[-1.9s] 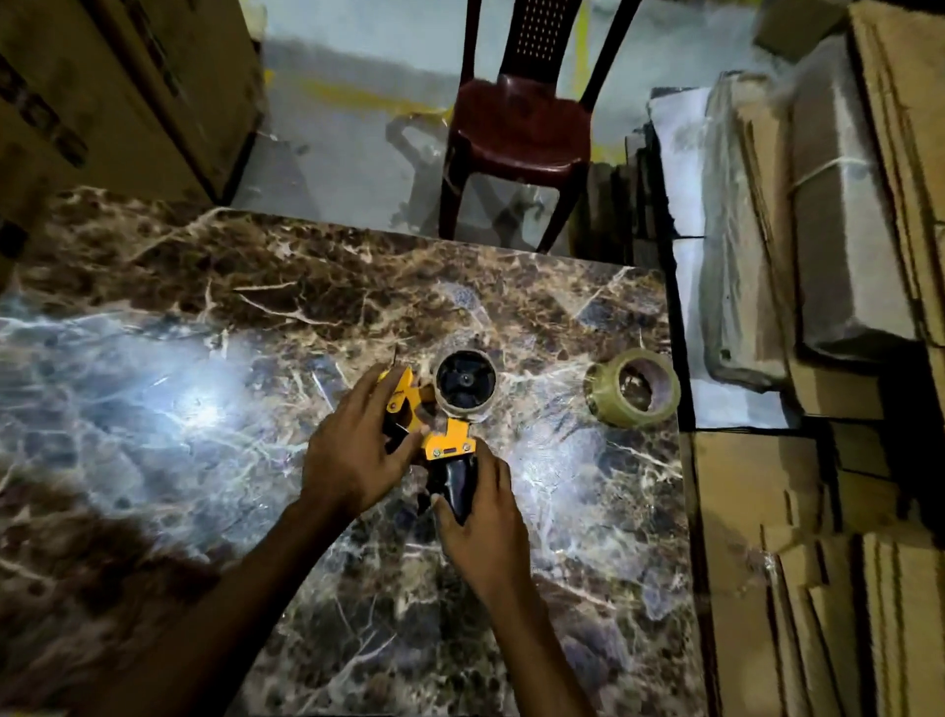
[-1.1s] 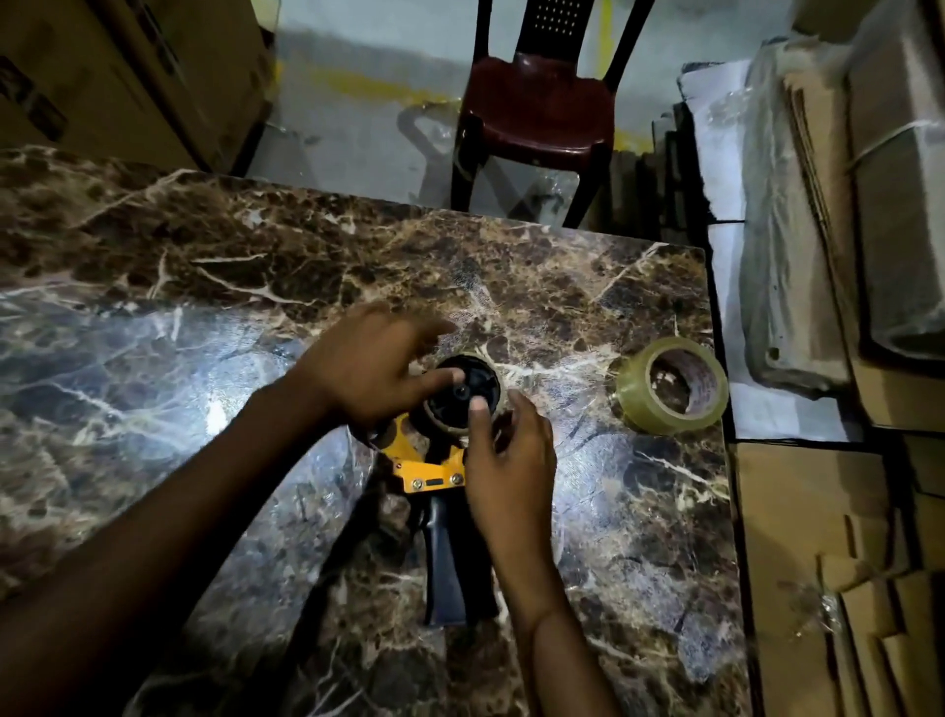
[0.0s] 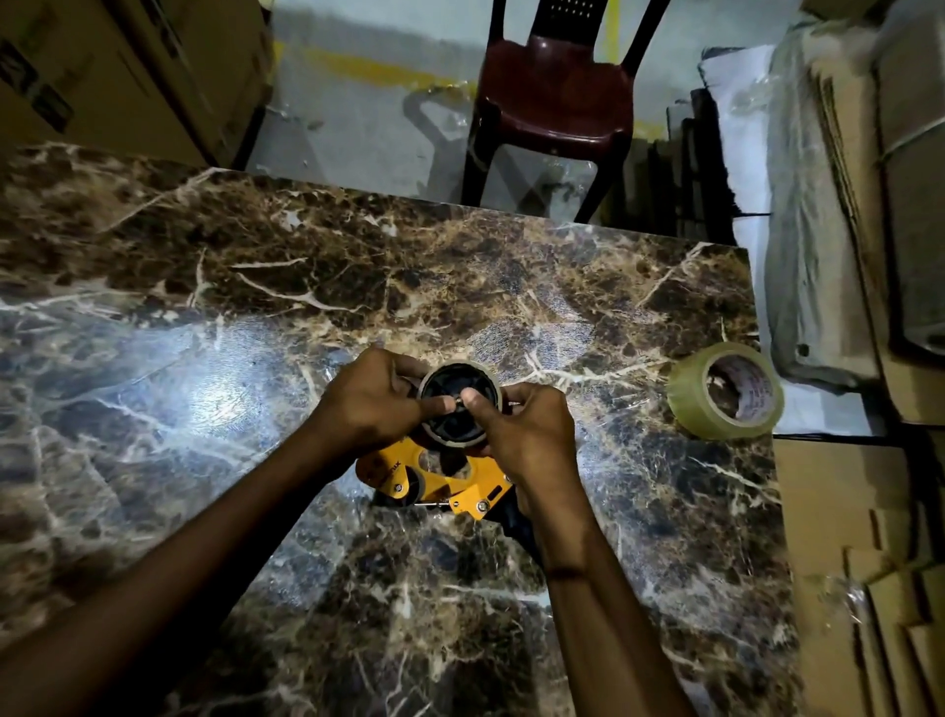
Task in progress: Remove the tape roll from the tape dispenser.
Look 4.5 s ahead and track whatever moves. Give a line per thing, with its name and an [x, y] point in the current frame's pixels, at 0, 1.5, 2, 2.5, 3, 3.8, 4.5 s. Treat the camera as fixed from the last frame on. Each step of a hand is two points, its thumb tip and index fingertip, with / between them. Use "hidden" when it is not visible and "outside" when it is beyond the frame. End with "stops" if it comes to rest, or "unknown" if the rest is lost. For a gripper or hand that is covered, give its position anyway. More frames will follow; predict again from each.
yellow and black tape dispenser: [472, 488] [479, 493] [480, 498] [481, 495] [482, 495] [485, 500] [487, 505]
left hand: [457, 401]/[438, 385] [442, 410]/[447, 394] [446, 411]/[434, 388] [439, 403]/[428, 389] [440, 400]/[422, 379] [403, 396]/[417, 406] [419, 384]/[414, 408]
right hand: [457, 390]/[476, 407] [442, 388]/[474, 406] [454, 401]/[472, 397] [463, 397]/[490, 397] [452, 399]/[482, 388] [489, 397]/[486, 413] [489, 388]/[476, 410]

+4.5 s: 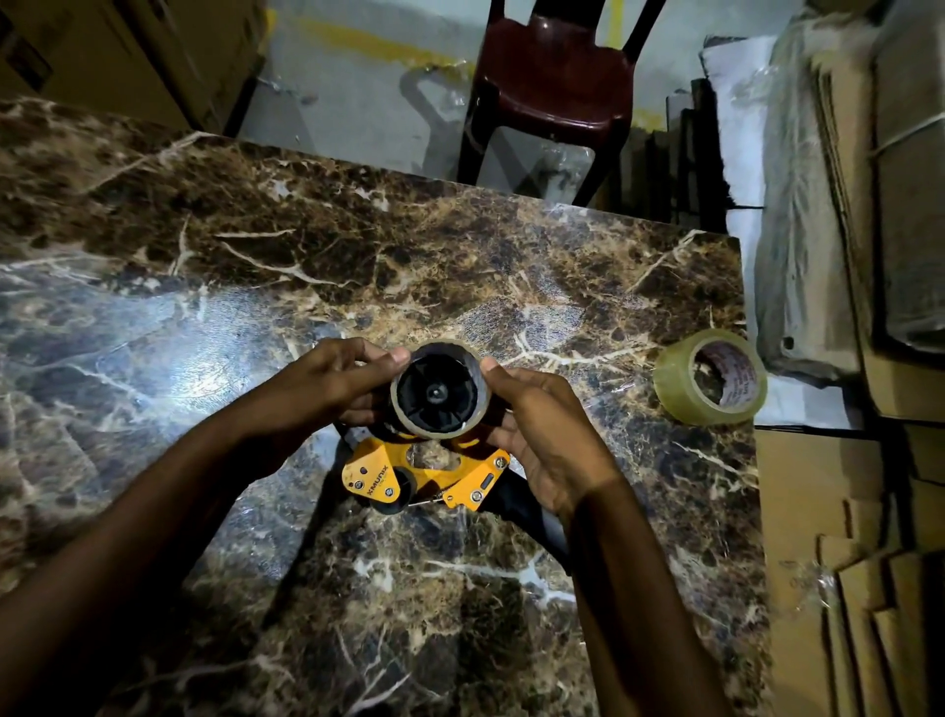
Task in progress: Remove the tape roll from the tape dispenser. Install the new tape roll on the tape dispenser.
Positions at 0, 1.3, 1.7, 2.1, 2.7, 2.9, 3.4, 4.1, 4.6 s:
yellow and black tape dispenser: [471, 479] [490, 498] [508, 501] [507, 501] [515, 502] [503, 500] [496, 488] [460, 454] [463, 462]
nearly empty tape roll core: [440, 392] [646, 488] stops
full yellowish clear tape roll: [710, 377] [710, 377] [710, 377] [710, 377] [702, 375] [699, 372] [662, 358] [549, 340] [468, 353]
left hand: [406, 358]/[400, 383] [460, 395]/[463, 376] [501, 412]/[492, 375] [510, 410]/[500, 374] [509, 408]/[499, 380] [490, 416]/[473, 376] [469, 401]/[447, 367] [411, 353]/[409, 334] [406, 337]/[405, 371]
right hand: [477, 364]/[463, 386] [673, 478]/[679, 471] [681, 481]/[685, 470] [692, 475]/[698, 459] [678, 410]/[750, 329] [674, 410]/[737, 326] [649, 401]/[687, 309] [568, 407]/[533, 292] [493, 411]/[442, 314]

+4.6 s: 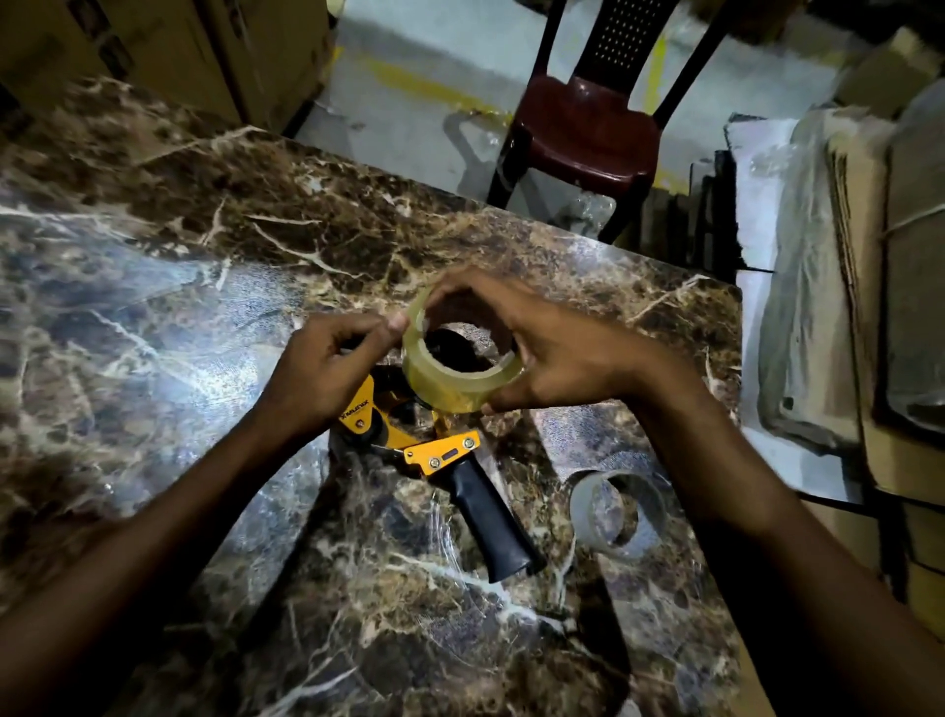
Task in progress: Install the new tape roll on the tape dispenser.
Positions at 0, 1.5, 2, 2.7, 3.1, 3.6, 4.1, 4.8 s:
yellow and black tape dispenser: [442, 449] [439, 450] [440, 450] [438, 461] [437, 460] [420, 434] stops
full yellowish clear tape roll: [462, 347] [437, 356] [440, 358] [442, 373] [442, 374] [439, 354] stops
left hand: [404, 315]/[400, 357] [395, 307]/[417, 321] [402, 304]/[413, 329] [425, 330]/[429, 316] [432, 332]/[429, 306] [382, 369]/[384, 333] [387, 456]/[361, 420] [385, 467]/[363, 436]
right hand: [477, 402]/[441, 303] [445, 288]/[447, 297] [459, 298]/[449, 310] [481, 332]/[456, 319] [482, 334]/[458, 318] [484, 326]/[464, 304] [484, 329]/[466, 306] [493, 359]/[486, 334]

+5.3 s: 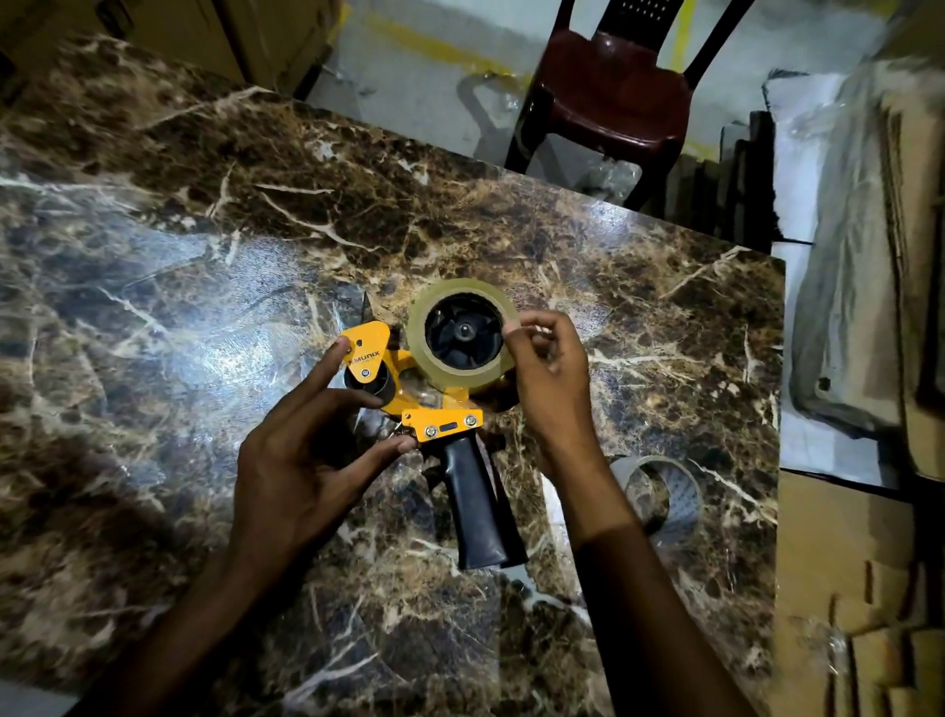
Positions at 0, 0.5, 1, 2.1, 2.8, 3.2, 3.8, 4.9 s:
left hand: [413, 447]/[382, 413] [409, 453]/[383, 417] [403, 445]/[377, 408] [386, 417]/[364, 392] [377, 419]/[401, 383] [374, 387]/[431, 386] [266, 443]/[314, 438] [373, 467]/[359, 445]
right hand: [510, 329]/[514, 322] [487, 375]/[512, 361] [523, 327]/[504, 313] [495, 316]/[517, 305] [482, 353]/[506, 327] [479, 348]/[505, 324] [501, 292]/[497, 287] [496, 288]/[488, 285]

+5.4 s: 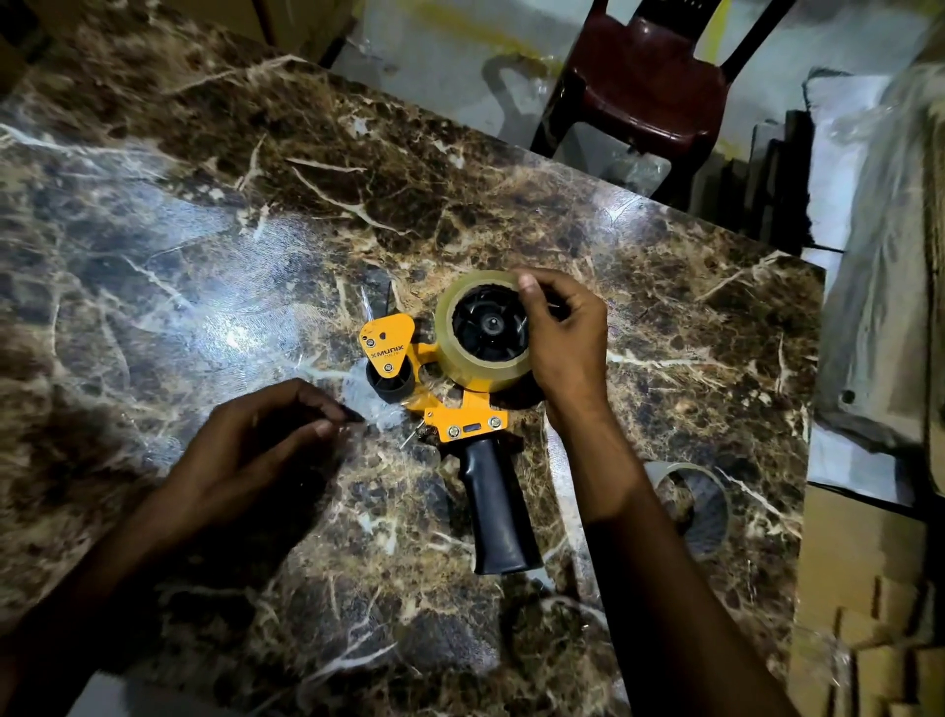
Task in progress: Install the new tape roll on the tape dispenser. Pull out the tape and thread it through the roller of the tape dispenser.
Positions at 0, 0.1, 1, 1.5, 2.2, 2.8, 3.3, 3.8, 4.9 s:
yellow and black tape dispenser: [467, 418] [467, 417] [466, 417] [465, 417] [461, 417] [451, 427] [466, 437] [462, 441] [460, 472]
full yellowish clear tape roll: [489, 327] [488, 326] [486, 327] [489, 328] [492, 332] [487, 342] [512, 352] [513, 355] [515, 388]
left hand: [338, 422]/[347, 422] [334, 414]/[340, 381] [397, 423]/[367, 348] [392, 381]/[374, 342] [406, 433]/[381, 427] [340, 406]/[323, 418] unknown
right hand: [527, 278]/[516, 273] [526, 279]/[515, 274] [520, 281]/[509, 272] [511, 309]/[543, 273] [444, 465]/[445, 478] [427, 465]/[423, 472] [439, 472]/[438, 484] [433, 476]/[436, 490] [431, 509]/[431, 514]

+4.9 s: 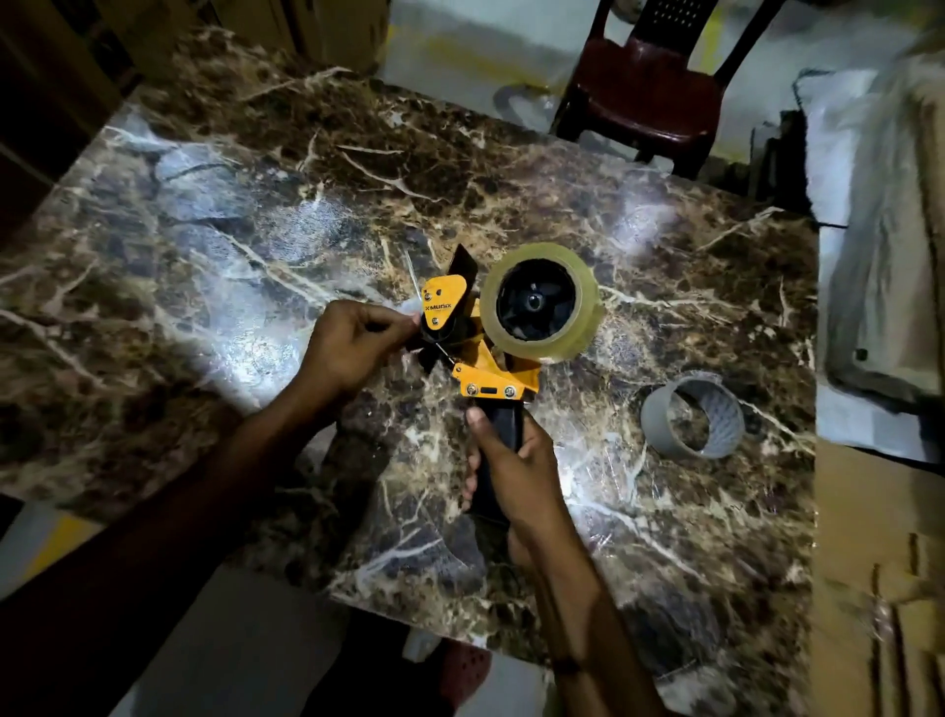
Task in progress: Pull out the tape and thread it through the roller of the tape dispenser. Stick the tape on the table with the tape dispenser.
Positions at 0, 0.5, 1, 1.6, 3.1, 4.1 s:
yellow and black tape dispenser: [495, 378] [478, 429] [463, 419] [461, 429] [491, 531] outside
full yellowish clear tape roll: [539, 302] [526, 343] [519, 343] [513, 350] [539, 438] outside
left hand: [419, 318]/[425, 335] [394, 341]/[402, 340] [393, 339]/[392, 334] [386, 359]/[386, 317] [388, 476]/[429, 418] outside/[517, 600]
right hand: [471, 409]/[470, 417] [454, 471]/[458, 469] [428, 461]/[431, 470] [413, 474]/[424, 479] [470, 570]/[472, 604] outside

